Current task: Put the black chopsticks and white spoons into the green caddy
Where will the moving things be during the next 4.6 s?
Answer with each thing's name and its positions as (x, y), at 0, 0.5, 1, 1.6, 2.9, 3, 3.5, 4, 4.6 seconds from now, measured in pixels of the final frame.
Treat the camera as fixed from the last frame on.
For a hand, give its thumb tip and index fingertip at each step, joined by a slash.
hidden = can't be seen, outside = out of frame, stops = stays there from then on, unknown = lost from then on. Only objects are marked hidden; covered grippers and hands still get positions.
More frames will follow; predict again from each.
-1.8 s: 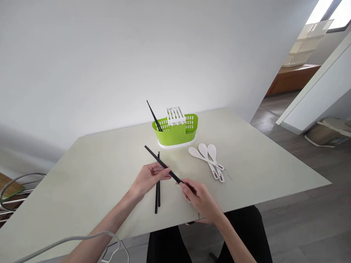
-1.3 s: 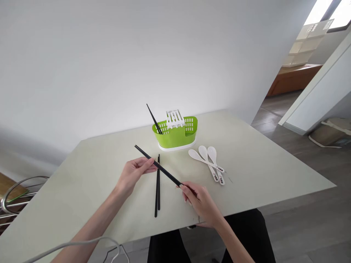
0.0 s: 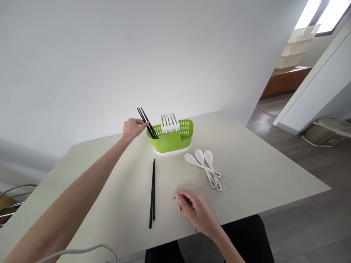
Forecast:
pair of black chopsticks: (153, 193) (153, 193) (153, 193) (137, 166) (159, 172) (160, 172) (161, 171) (160, 172) (127, 147)
left hand: (148, 123)/(145, 127) (149, 125)/(144, 127) (155, 184)/(149, 182) (136, 170)/(138, 171) (156, 167)/(159, 167) (157, 167)/(160, 166) (159, 169)/(165, 172) (159, 169)/(164, 173) (115, 136)/(118, 140)
right hand: (177, 195)/(173, 205) (176, 195)/(172, 204) (175, 196)/(173, 206) (175, 196)/(174, 206) (178, 191)/(172, 191) (178, 190)/(172, 190) (180, 190)/(177, 188) (180, 190)/(178, 195) (177, 196)/(173, 196)

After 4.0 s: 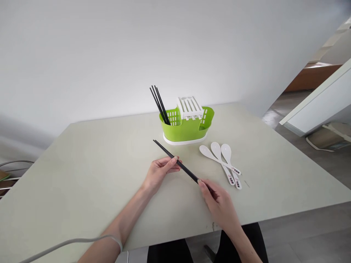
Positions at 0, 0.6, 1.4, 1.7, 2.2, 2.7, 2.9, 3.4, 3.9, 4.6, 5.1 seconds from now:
pair of black chopsticks: (177, 161) (144, 129) (154, 103) (161, 106) hidden hidden hidden hidden hidden hidden hidden
white plastic spoon: (219, 160) (219, 160) (219, 160) (219, 160) (219, 160) (212, 156) (208, 154) (201, 158) (184, 185) (145, 126) (156, 116)
left hand: (177, 159)/(179, 163) (129, 113)/(130, 119) (153, 95)/(149, 101) (161, 104)/(156, 111) (153, 137)/(151, 146) (157, 188)/(156, 192) (157, 189)/(157, 192) (157, 190)/(157, 192) (161, 198)/(158, 177) (122, 142)/(134, 130) (136, 120)/(147, 115)
right hand: (200, 183)/(194, 188) (198, 189)/(190, 189) (200, 190)/(192, 195) (199, 189)/(191, 192) (197, 190)/(189, 192) (216, 160)/(210, 152) (212, 158)/(207, 151) (207, 160)/(204, 163) (186, 189)/(183, 193) (204, 176)/(200, 163) (204, 181)/(198, 173)

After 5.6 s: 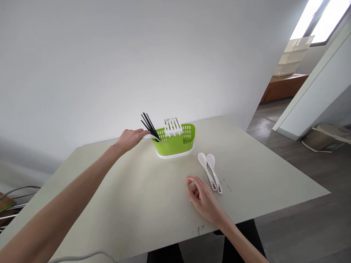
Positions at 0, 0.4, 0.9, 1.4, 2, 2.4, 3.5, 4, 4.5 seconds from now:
white plastic spoon: (214, 172) (214, 172) (214, 172) (211, 174) (140, 136) (152, 142) (160, 141) stops
white plastic spoon: (207, 171) (207, 171) (207, 171) (207, 171) (207, 171) (207, 171) (200, 172) (172, 194) (135, 134)
left hand: (139, 136)/(149, 134) (140, 146)/(137, 140) (140, 166)/(139, 168) (140, 170)/(141, 172) (140, 172)/(141, 174) (140, 172)/(142, 174) (143, 171)/(143, 173) (164, 200)/(169, 189) (116, 141)/(123, 137)
right hand: (189, 189)/(185, 183) (189, 189)/(185, 184) (211, 165)/(211, 158) (211, 164)/(213, 163) (156, 128)/(159, 127) (159, 140)/(156, 142) (197, 171)/(196, 171) (167, 192)/(174, 201) (200, 174)/(196, 177)

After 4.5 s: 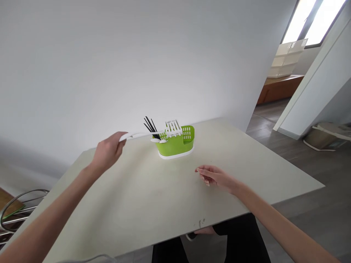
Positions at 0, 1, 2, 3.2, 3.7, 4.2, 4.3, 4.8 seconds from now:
white plastic spoon: (140, 134) (156, 137) (149, 139) stops
left hand: (123, 141)/(129, 138) (144, 141)/(150, 139) (139, 164)/(142, 167) (121, 173)/(124, 175) (121, 195)/(126, 198) (125, 201)/(128, 204) stops
right hand: (199, 170)/(197, 174) (206, 168)/(204, 172) (179, 157)/(182, 142) (185, 155)/(191, 141) (183, 180)/(188, 168) stops

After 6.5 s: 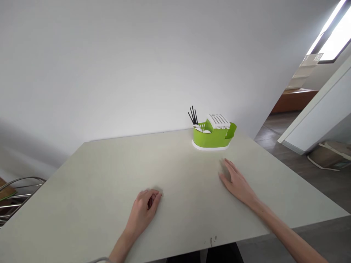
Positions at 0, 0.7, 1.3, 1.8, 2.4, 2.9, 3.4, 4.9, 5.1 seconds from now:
bundle of black chopsticks: (194, 117) (194, 117) (194, 117) (194, 117) (194, 117) (194, 117) hidden hidden (93, 206)
green utensil caddy: (213, 134) (213, 135) (204, 140) (185, 155) (180, 159) stops
left hand: (161, 195)/(160, 200) (161, 194)/(160, 201) (161, 194)/(161, 201) (161, 195)/(161, 201) (161, 195)/(160, 202) (154, 182)/(155, 186) unknown
right hand: (222, 173)/(223, 159) (222, 151)/(225, 137) (213, 157)/(215, 143) (197, 174)/(195, 157) (196, 181)/(192, 161) (196, 177)/(190, 159) (196, 179)/(194, 159) (220, 188)/(218, 178) (219, 189)/(218, 179)

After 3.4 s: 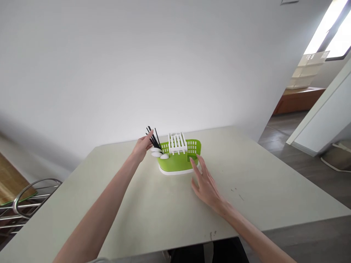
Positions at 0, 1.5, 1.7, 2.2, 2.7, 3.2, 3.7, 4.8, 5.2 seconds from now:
bundle of black chopsticks: hidden hidden (104, 200) (106, 209) (95, 212) stops
white plastic spoon: (165, 156) (165, 156) (165, 156) (165, 156) (165, 156) (165, 156) (165, 154) (138, 151) (127, 188)
white plastic spoon: (156, 150) (156, 150) (156, 150) (156, 150) (156, 150) (156, 150) hidden (141, 135) (123, 154)
right hand: (196, 177)/(193, 159) (220, 186)/(218, 177) (219, 187)/(218, 178) (219, 188)/(218, 180) (219, 188)/(217, 181) (218, 188)/(216, 181) (218, 186)/(216, 181) (219, 185)/(217, 180) (134, 225)/(128, 203)

